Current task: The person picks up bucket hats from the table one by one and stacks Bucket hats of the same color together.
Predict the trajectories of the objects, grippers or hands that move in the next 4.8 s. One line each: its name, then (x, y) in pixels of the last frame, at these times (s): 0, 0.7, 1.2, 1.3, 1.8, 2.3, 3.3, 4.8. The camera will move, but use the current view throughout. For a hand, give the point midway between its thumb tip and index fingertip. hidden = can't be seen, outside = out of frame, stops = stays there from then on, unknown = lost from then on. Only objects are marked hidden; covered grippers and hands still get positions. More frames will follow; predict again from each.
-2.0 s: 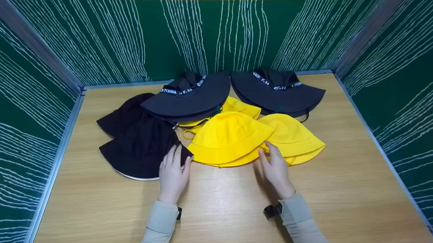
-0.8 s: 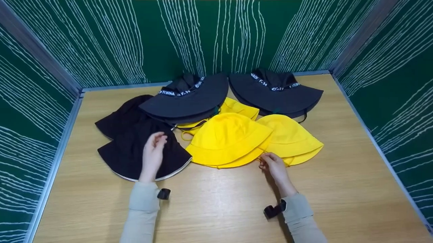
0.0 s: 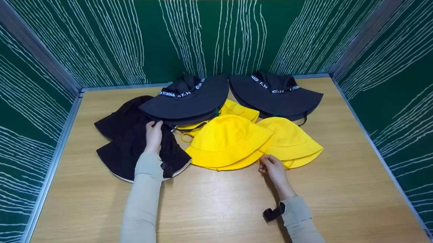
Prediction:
dark gray wide-brim bucket hat with lettered band: (186, 99) (186, 99) (186, 99) (185, 99) (182, 97) (175, 90) (187, 103) (230, 140)
left hand: (165, 119) (169, 118) (176, 118) (174, 117) (167, 111) (165, 102) (169, 120) (187, 152)
right hand: (269, 157) (269, 157) (270, 157) (270, 157) (270, 157) (269, 157) (269, 157) (290, 136)

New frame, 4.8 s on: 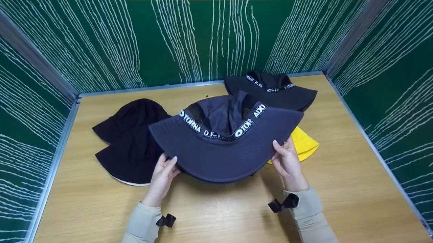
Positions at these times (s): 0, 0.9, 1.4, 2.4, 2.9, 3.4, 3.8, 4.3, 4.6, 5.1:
dark gray wide-brim bucket hat with lettered band: (225, 138) (224, 157) (215, 146) (204, 162) (203, 178) (199, 187) stops
left hand: (184, 152) (189, 158) (179, 149) (170, 151) (172, 161) (171, 169) (171, 173) (172, 175) (172, 174) (185, 171)
right hand: (285, 133) (283, 136) (279, 140) (266, 146) (259, 156) (253, 165) stops

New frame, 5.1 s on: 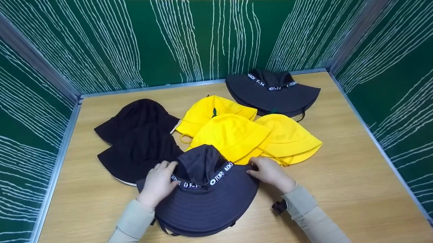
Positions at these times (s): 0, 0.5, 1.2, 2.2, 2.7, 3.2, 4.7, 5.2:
dark gray wide-brim bucket hat with lettered band: (273, 92) (273, 92) (273, 92) (273, 92) (273, 92) (273, 90) (294, 78) (286, 83)
left hand: (187, 171) (187, 179) (174, 186) (175, 187) (175, 187) (175, 187) (175, 187) (173, 180)
right hand: (256, 168) (266, 153) (312, 111) (314, 109) (314, 107) (303, 106) (320, 86) unknown

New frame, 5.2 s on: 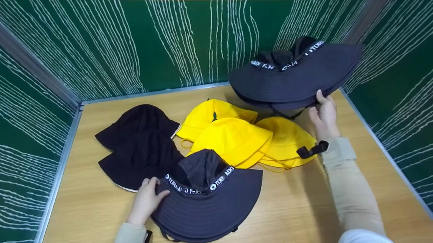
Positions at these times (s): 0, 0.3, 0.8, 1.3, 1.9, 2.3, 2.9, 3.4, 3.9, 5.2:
dark gray wide-brim bucket hat with lettered band: (285, 85) (280, 89) (253, 118) (238, 138) (234, 139) (227, 140) (217, 148) (215, 153) (208, 151) (202, 184)
left hand: (174, 186) (175, 174) (181, 156) (194, 152) (195, 156) (186, 154) (178, 157) (173, 163) (156, 168) (152, 175)

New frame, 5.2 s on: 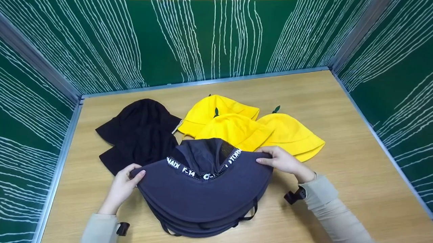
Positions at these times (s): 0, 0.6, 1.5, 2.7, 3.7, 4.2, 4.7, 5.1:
dark gray wide-brim bucket hat with lettered band: (204, 180) (204, 182) (201, 188) stops
left hand: (154, 170) (153, 170) (150, 178) (150, 179) (149, 167) (177, 158) (199, 164) (205, 168)
right hand: (263, 158) (262, 159) (260, 167) (262, 169) (261, 168) (262, 167) (270, 155) (282, 125)

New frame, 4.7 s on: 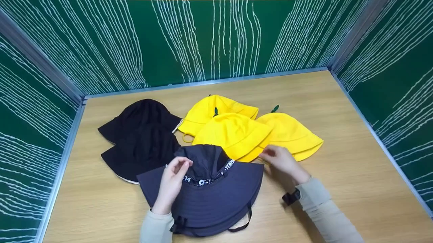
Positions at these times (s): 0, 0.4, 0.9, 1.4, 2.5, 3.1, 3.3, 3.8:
yellow bucket hat with green sprout: (231, 134) (231, 134) (231, 135) (232, 132) (246, 115) (249, 110) (248, 105) (246, 105)
left hand: (198, 161) (204, 165) (205, 165) (205, 163) (206, 145) (214, 130) (210, 126) (201, 120)
right hand: (268, 153) (281, 124) (273, 125) (271, 121) (293, 95) (311, 88) stops

